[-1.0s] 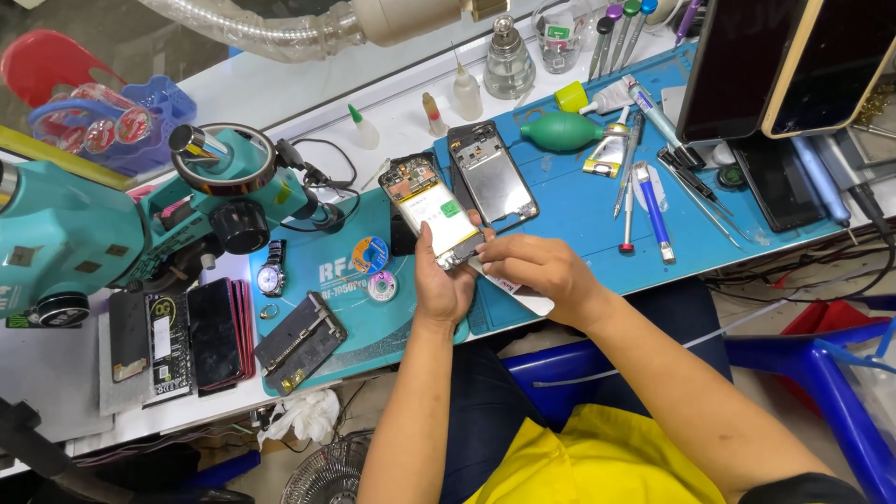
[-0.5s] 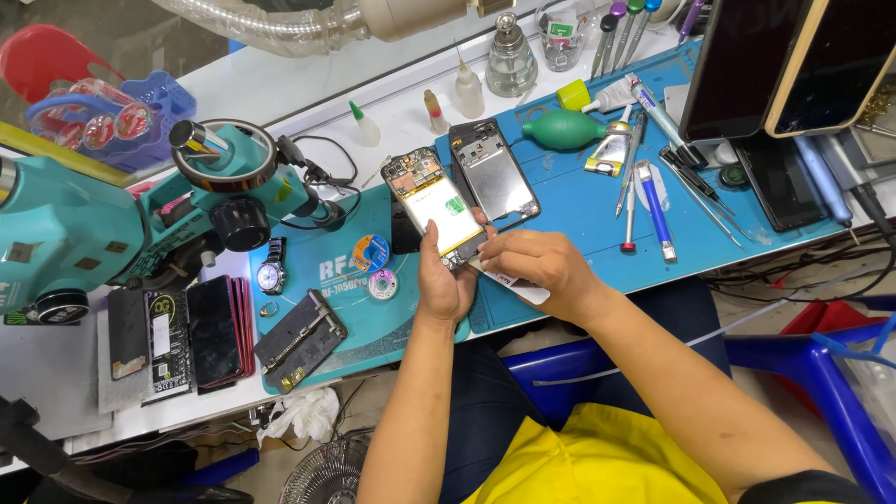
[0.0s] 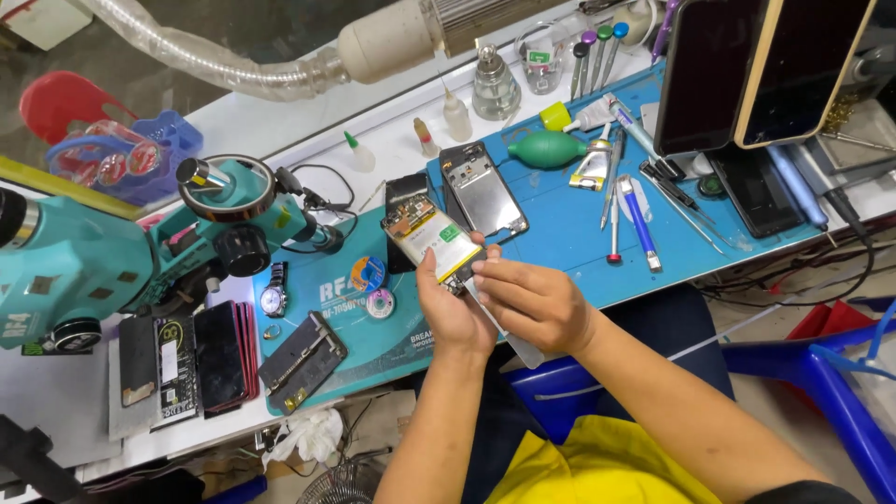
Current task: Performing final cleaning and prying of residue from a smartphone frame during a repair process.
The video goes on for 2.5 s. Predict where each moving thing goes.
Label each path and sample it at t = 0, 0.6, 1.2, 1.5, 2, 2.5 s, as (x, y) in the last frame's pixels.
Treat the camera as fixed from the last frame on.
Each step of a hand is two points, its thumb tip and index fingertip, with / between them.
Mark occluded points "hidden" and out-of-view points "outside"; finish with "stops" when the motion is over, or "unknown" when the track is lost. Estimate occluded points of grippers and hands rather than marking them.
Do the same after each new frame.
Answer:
opened smartphone with white battery: (434, 241) (429, 232) (432, 228) (423, 226) (419, 225) (417, 219)
flat metal pry tool with red label: (505, 330) (516, 315) (523, 218) (526, 185) (550, 216) (543, 220)
small black speaker module: (466, 273) (472, 255) (477, 236) (484, 208) (481, 191) (481, 191)
left hand: (427, 255)/(470, 238) (448, 244)/(451, 227) (439, 243)/(442, 226) (433, 239)/(432, 219) (434, 241)/(417, 221) (443, 244)/(420, 219)
right hand: (479, 297)/(481, 305) (488, 275)/(503, 284) (482, 236)/(497, 241) (498, 204)/(503, 197) (523, 218)/(531, 217) (512, 232)/(515, 230)

